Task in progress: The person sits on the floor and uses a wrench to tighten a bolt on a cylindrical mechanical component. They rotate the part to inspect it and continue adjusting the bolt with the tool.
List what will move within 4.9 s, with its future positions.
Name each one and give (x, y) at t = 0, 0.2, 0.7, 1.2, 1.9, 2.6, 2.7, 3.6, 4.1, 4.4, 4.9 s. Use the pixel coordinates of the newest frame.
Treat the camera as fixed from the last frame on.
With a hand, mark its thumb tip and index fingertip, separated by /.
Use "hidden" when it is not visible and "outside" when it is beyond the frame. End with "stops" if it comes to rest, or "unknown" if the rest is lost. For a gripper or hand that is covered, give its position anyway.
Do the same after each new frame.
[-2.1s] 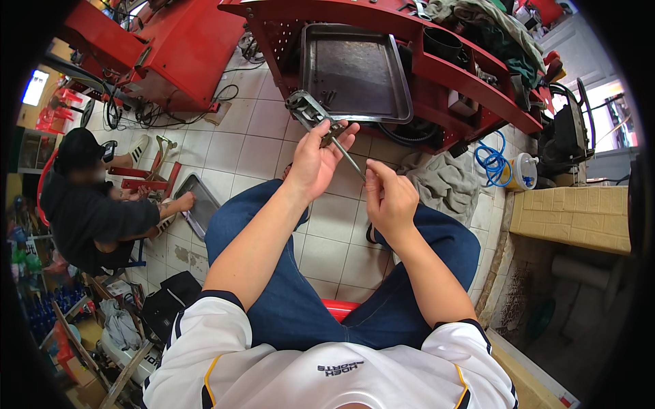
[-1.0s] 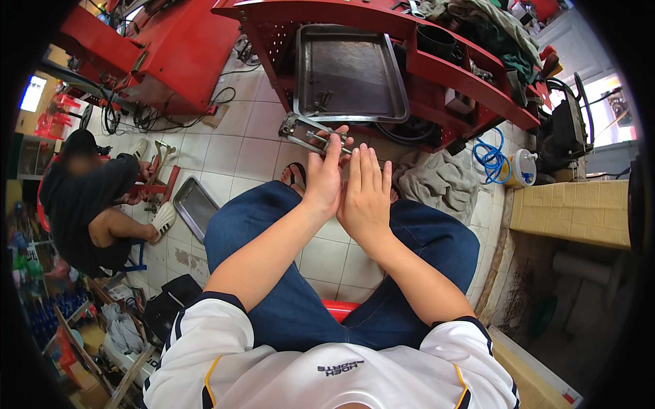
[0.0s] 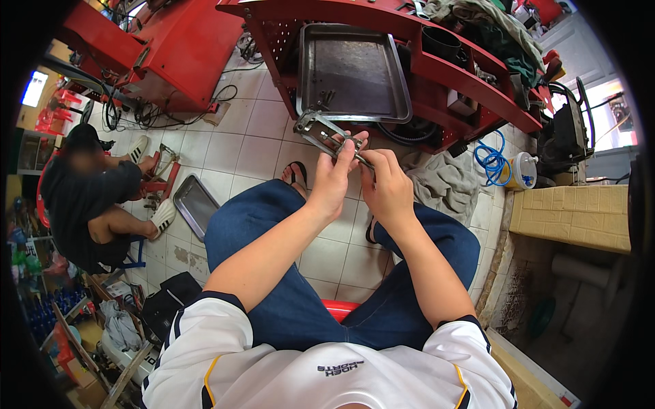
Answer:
metal puller tool with threaded rod: (330, 137) (331, 137) (333, 135) (329, 129) (332, 126) (331, 130) (330, 131) (323, 129) (318, 129) (310, 127) (312, 125)
left hand: (347, 139)/(350, 132) (347, 140)/(352, 133) (348, 140)/(352, 133) (346, 135)/(350, 129) (351, 136)/(355, 132) (343, 133)/(352, 133) (340, 130)/(349, 130) (332, 134)/(339, 132) (325, 129)/(332, 130) (319, 125)/(325, 124) (321, 124)/(328, 123)
right hand: (364, 165)/(367, 153) (369, 165)/(373, 154) (368, 164)/(375, 149) (361, 167)/(368, 168) (363, 165)/(365, 168) (359, 168)/(357, 175) (364, 168)/(366, 172) (349, 177)/(356, 167) (357, 160)/(359, 152) (355, 171)/(357, 174) (357, 167)/(357, 176)

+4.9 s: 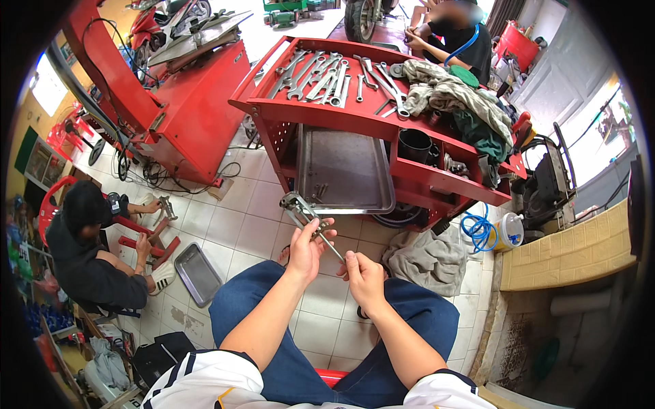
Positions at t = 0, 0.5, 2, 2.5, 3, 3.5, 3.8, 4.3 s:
metal puller tool with threaded rod: (306, 219) (306, 218) (381, 224) (363, 223) (356, 222) (351, 221) stops
left hand: (314, 219)/(320, 217) (313, 218)/(319, 216) (387, 223)/(388, 224) (373, 226)/(373, 225) (366, 226)/(367, 226) (360, 222)/(363, 222) stops
right hand: (345, 255)/(344, 263) (338, 259)/(342, 258) (396, 265)/(405, 259) (389, 260)/(383, 259) (376, 264)/(377, 264) (381, 262)/(383, 257) (375, 264)/(378, 262) (383, 264)/(379, 270)

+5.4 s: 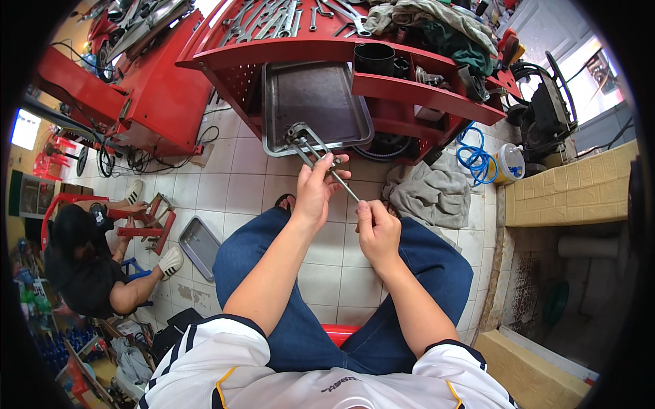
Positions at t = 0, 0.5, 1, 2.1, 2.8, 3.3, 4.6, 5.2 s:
metal puller tool with threaded rod: (316, 153) (317, 154) (317, 153) (316, 152) (330, 153) (322, 155) (325, 155) (329, 156)
left hand: (327, 154)/(335, 155) (327, 155)/(335, 155) (328, 155)/(336, 156) (323, 153)/(336, 154) (340, 166)/(345, 150) (334, 166)/(338, 150) (338, 164)/(343, 155) (342, 165)/(346, 159)
right hand: (361, 203)/(361, 212) (359, 204)/(362, 207) (353, 206)/(361, 208) (357, 205)/(363, 197) (375, 190)/(360, 190) (359, 197)/(349, 207) (353, 200)/(349, 201) (361, 197)/(351, 204)

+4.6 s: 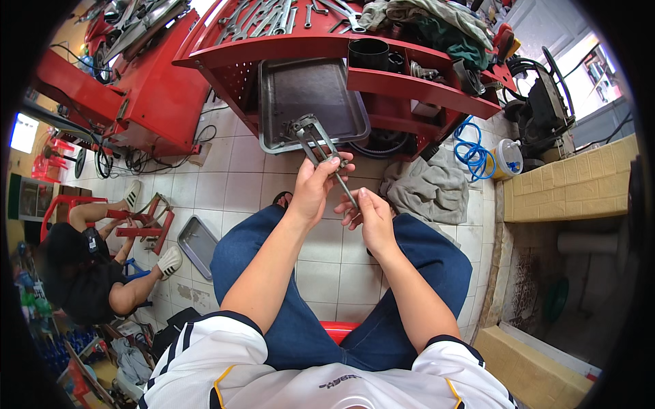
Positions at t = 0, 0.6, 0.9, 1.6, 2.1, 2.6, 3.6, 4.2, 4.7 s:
metal puller tool with threaded rod: (322, 150) (326, 152) (328, 152) (332, 156) stops
left hand: (335, 159)/(340, 150) (339, 161)/(344, 154) (340, 162)/(346, 156) (343, 161)/(349, 155) (343, 160)/(352, 158) stops
right hand: (351, 195)/(347, 196) (359, 192)/(349, 199) (354, 195)/(346, 203) (366, 190)/(377, 182) (356, 195)/(371, 180) (364, 189)/(369, 180) (366, 187)/(369, 179) (358, 191)/(370, 179) (359, 189)/(372, 176)

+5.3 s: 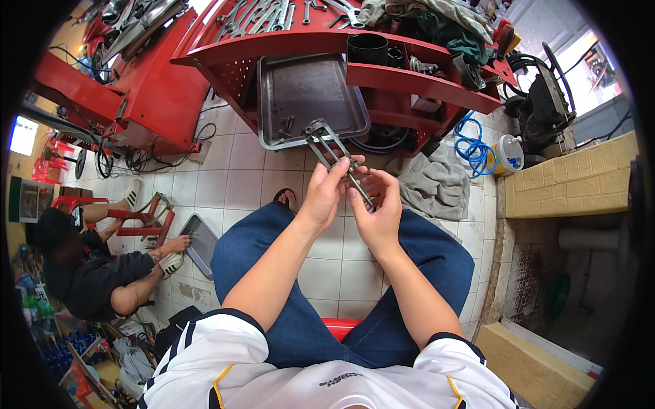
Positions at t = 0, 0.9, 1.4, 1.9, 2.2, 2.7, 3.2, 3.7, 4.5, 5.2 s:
right hand: (356, 188)/(371, 171) (356, 188)/(368, 174) (364, 182)/(372, 173) (369, 182)/(371, 176) (376, 181)/(359, 183) (361, 184)/(371, 174) (374, 177)/(369, 179) (371, 177)/(369, 180) (360, 187)/(371, 179) (355, 190)/(370, 176)

